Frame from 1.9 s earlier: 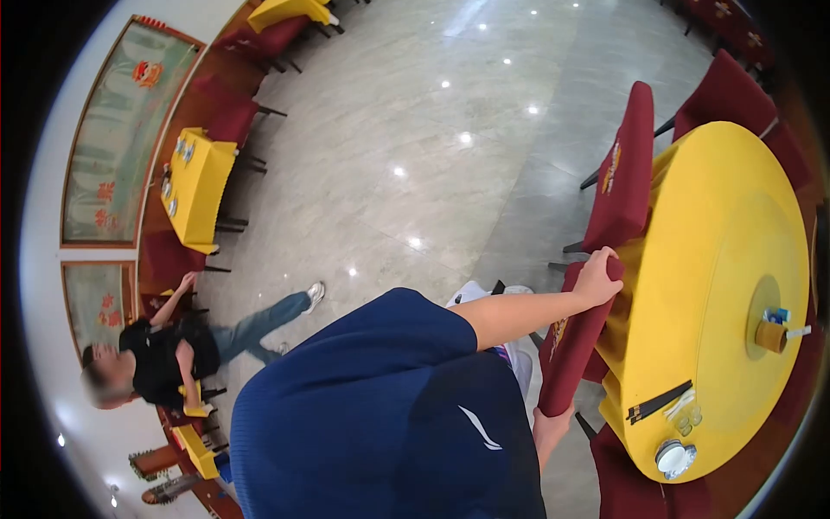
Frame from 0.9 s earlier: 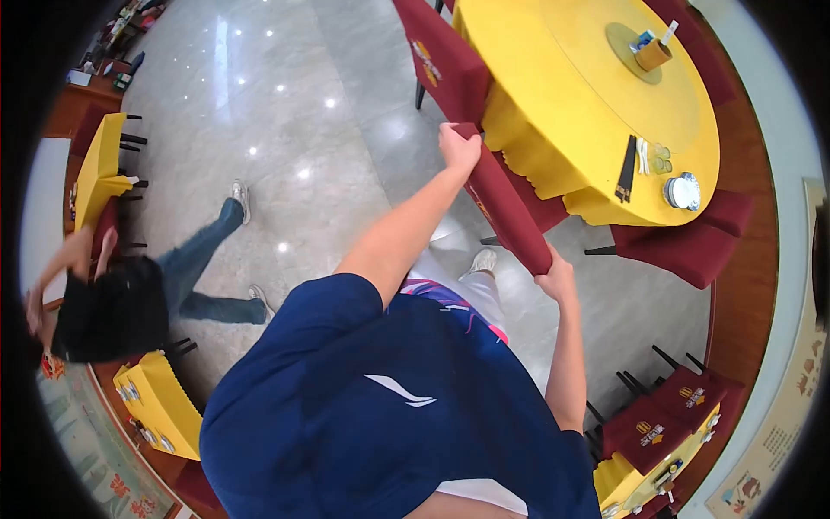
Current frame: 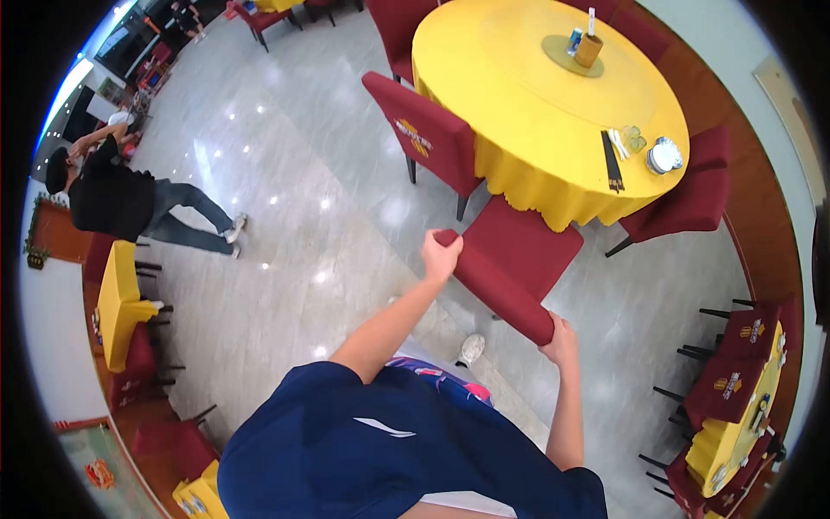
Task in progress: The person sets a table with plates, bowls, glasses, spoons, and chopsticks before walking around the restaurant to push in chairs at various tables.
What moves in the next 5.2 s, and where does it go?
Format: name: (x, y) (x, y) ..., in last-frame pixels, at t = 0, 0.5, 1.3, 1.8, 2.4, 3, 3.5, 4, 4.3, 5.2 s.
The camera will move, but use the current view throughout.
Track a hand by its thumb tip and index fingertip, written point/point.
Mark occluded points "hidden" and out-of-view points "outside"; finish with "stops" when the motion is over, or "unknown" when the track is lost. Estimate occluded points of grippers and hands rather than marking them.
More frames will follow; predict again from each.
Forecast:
red covered dining chair: (508, 270) (495, 263) (499, 229) stops
red covered dining chair: (425, 134) (425, 134) (420, 122) (423, 130) (401, 153) (411, 175) (410, 136) stops
left hand: (460, 238)/(442, 232) (394, 197)/(390, 193) (369, 62)/(354, 81) (379, 86)/(379, 88) (356, 98)/(354, 107) (339, 121)/(345, 129) (296, 78)/(302, 84) (266, 120)/(268, 123) (270, 103)/(273, 105) (372, 7)/(370, 11)
right hand: (545, 343)/(551, 312) (464, 292)/(492, 262) (442, 131)/(456, 107) (446, 127)/(456, 107) (411, 174)/(424, 156) (410, 189)/(435, 166) (337, 102)/(340, 101) (367, 26)/(376, 22) (380, 5)/(399, 3) outside

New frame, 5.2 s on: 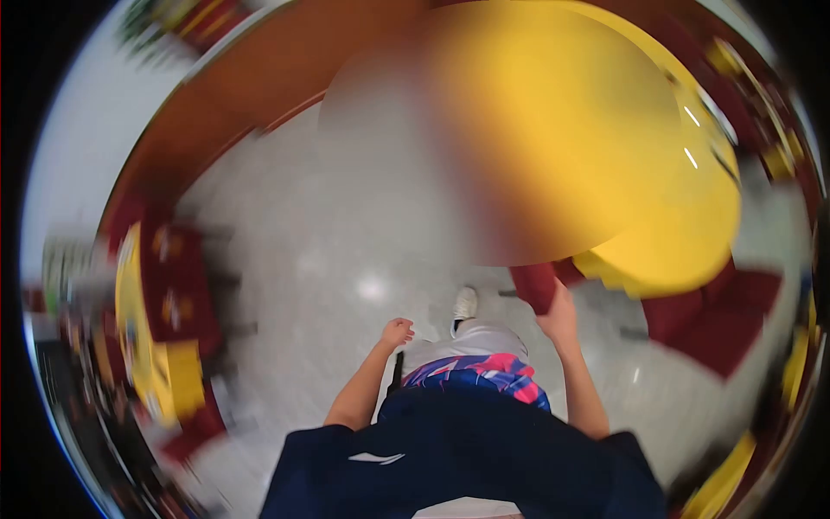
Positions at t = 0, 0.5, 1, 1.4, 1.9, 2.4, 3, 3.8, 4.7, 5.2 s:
red covered dining chair: (532, 279) (537, 242) (529, 250) (490, 265) stops
red covered dining chair: (470, 118) (470, 118) (470, 118) (470, 118) (468, 99) (443, 125) (420, 135) (434, 135) stops
left hand: (409, 317)/(411, 321) (526, 162)/(522, 178) (517, 182)/(513, 195) (461, 195)/(458, 201) (450, 37)/(449, 52) (415, 73)/(421, 75) (366, 55)/(381, 57) outside outside outside
right hand: (542, 308)/(556, 276) (561, 310)/(574, 287) (553, 320)/(564, 303) (505, 353)/(528, 333) (483, 139)/(506, 122) (451, 160)/(463, 145) (387, 138)/(426, 132) outside outside outside

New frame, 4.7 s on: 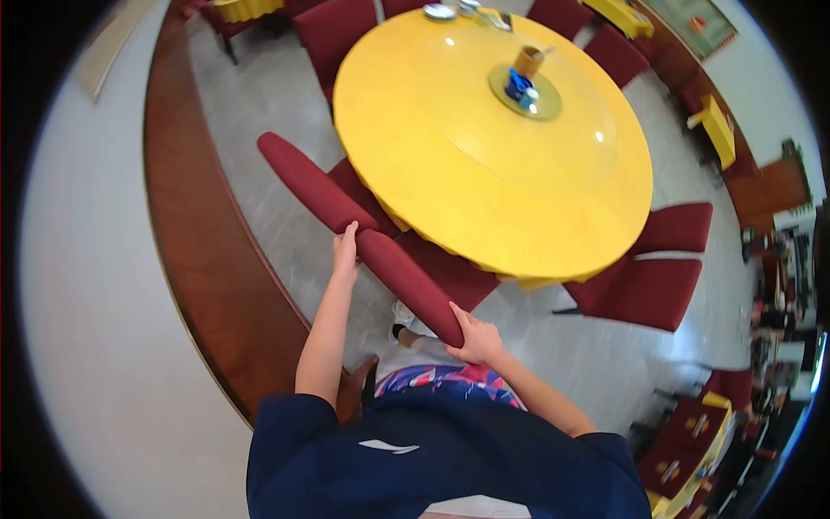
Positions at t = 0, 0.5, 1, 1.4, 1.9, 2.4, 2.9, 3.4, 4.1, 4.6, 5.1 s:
red covered dining chair: (418, 283) (421, 289) (426, 297) (407, 313) (381, 335) (374, 347) stops
red covered dining chair: (318, 186) (318, 186) (318, 186) (318, 186) (318, 186) (320, 194) (315, 196) (287, 216) (295, 214) stops
left hand: (351, 225)/(355, 228) (376, 223)/(387, 231) (387, 242)/(392, 237) (359, 264)/(369, 258) (311, 273)/(320, 276) (279, 139)/(286, 158) (280, 144)/(282, 154) (253, 156)/(254, 169) (238, 51)/(246, 52) (258, 16)/(263, 17) outside/(319, 4)
right hand: (448, 346)/(455, 301) (451, 347)/(474, 318) (463, 348)/(483, 328) (443, 374)/(452, 360) (400, 408)/(418, 391) (336, 255)/(367, 230) (332, 236)/(340, 221) (287, 261)/(305, 246) (235, 106)/(253, 110) (285, 30)/(314, 22) (299, 22)/(318, 23)

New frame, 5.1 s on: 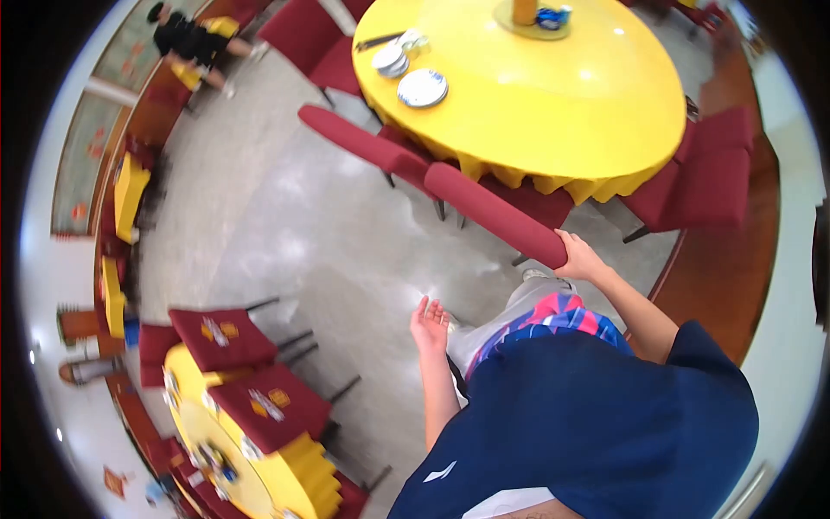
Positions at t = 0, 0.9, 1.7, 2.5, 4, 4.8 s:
red covered dining chair: (499, 214) (493, 220) (496, 285) (521, 284) stops
red covered dining chair: (367, 145) (367, 145) (367, 145) (353, 140) (324, 192) (300, 164)
left hand: (419, 310)/(425, 300) (449, 161)/(454, 175) (415, 220)/(417, 233) (278, 136)/(288, 148) (271, 160)/(285, 161) (224, 149)/(232, 152)
right hand: (556, 272)/(558, 229) (562, 265)/(565, 237) (527, 326)/(546, 299) (362, 171)/(381, 132) (331, 238)/(349, 211) (273, 187)/(286, 167)

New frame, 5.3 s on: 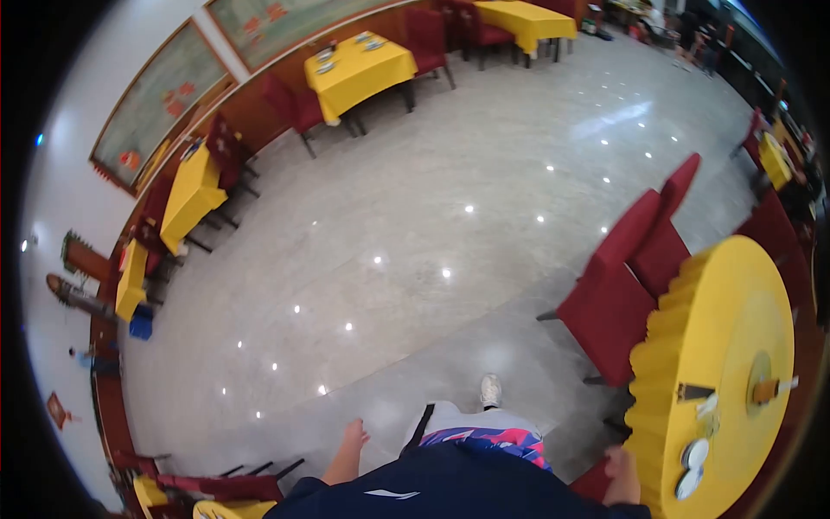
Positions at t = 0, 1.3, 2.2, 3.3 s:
left hand: (367, 423)/(365, 421) (264, 237)/(272, 241) (244, 184)/(245, 187) (242, 133)/(243, 133)
right hand: (602, 455)/(602, 457) (367, 198)/(370, 198) (303, 147)/(305, 151) (258, 100)/(258, 102)

